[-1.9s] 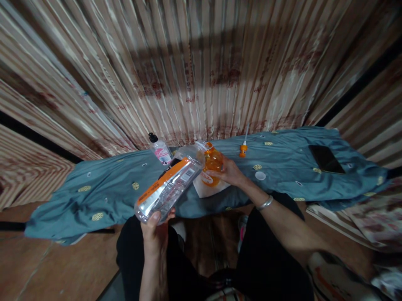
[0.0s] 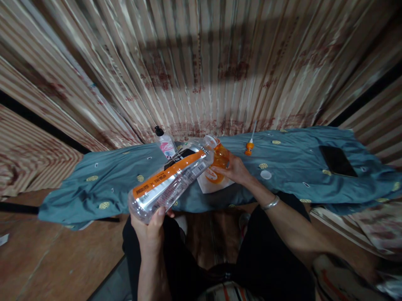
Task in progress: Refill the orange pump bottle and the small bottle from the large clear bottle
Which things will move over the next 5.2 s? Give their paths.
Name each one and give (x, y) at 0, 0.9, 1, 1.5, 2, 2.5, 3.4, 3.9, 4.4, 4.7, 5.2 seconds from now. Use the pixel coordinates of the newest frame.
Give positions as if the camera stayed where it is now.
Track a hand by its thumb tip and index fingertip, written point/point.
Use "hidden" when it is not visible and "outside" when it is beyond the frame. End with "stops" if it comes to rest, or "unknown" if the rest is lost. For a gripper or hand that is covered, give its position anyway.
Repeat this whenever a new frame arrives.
left hand: (164, 204)/(149, 192) (164, 202)/(146, 188) (164, 202)/(143, 185) stops

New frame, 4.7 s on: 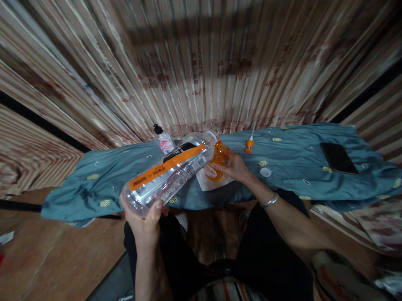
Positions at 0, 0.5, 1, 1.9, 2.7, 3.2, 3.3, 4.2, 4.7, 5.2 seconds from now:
large clear bottle with orange stripe: (168, 173) (168, 173) (168, 173) (168, 172) (168, 173) (168, 173) (168, 173) (170, 173) (173, 174) (178, 173)
left hand: (162, 197)/(140, 183) (162, 198)/(139, 183) (163, 197)/(139, 183) (163, 197)/(138, 183) (164, 196)/(140, 184) (164, 197)/(138, 182) (164, 197)/(137, 183) (164, 197)/(140, 185) (167, 198)/(147, 184) (169, 197)/(157, 184)

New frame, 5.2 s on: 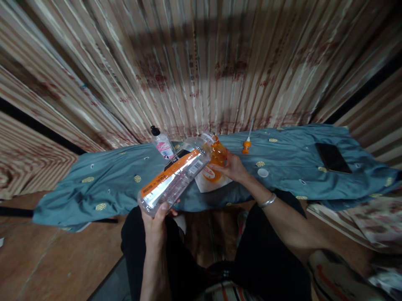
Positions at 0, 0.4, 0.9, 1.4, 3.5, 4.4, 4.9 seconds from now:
large clear bottle with orange stripe: (177, 176) (181, 175) (189, 172) (179, 174) (150, 159) (150, 165) (150, 168)
left hand: (167, 200)/(155, 186) (168, 199)/(171, 190) (170, 196)/(181, 185) (161, 195)/(179, 186) (155, 171)/(155, 169) unknown

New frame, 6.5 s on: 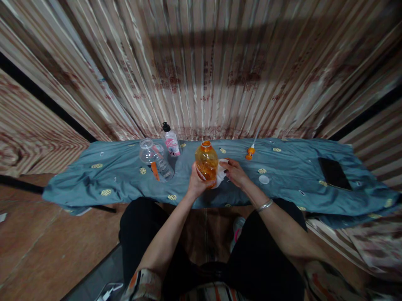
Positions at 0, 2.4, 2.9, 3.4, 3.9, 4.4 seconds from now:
orange translucent bottle: (207, 162) (215, 160) (214, 162) (212, 165) (212, 163) (215, 163)
white tissue: (219, 174) hidden (228, 176) (216, 151) (210, 149) (222, 178)
left hand: (216, 181)/(201, 162) (212, 173)/(206, 169) (219, 180)/(202, 165) (219, 184)/(205, 167) (219, 185)/(208, 169) (220, 182)/(207, 165)

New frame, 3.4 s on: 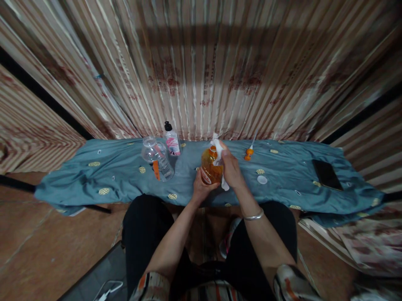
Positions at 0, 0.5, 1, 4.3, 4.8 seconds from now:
orange translucent bottle: (212, 166) (213, 163) (216, 163) (182, 168) (185, 170)
white tissue: (219, 150) (213, 149) (223, 178) hidden (223, 178)
left hand: (219, 184)/(205, 167) (219, 185)/(208, 169) (220, 182)/(207, 165) (192, 181)/(184, 171) (190, 180)/(183, 173)
right hand: (224, 149)/(210, 144) (203, 153)/(205, 150) (206, 171)/(215, 164) unknown

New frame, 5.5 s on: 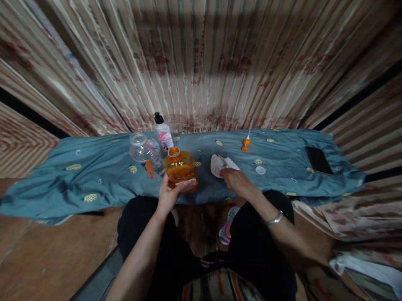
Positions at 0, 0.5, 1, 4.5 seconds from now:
orange translucent bottle: (180, 169) (180, 170) (178, 170) (208, 157)
white tissue: (221, 166) (223, 163) (203, 161) (224, 170)
orange pump head with tube: (247, 142) (247, 142) (247, 142) (312, 108)
left hand: (188, 180)/(179, 172) (187, 181)/(179, 172) (185, 181)/(176, 172) (211, 171)/(200, 155)
right hand: (224, 175)/(219, 177) (213, 169)/(216, 160) (197, 171)/(189, 164) (288, 111)/(271, 93)

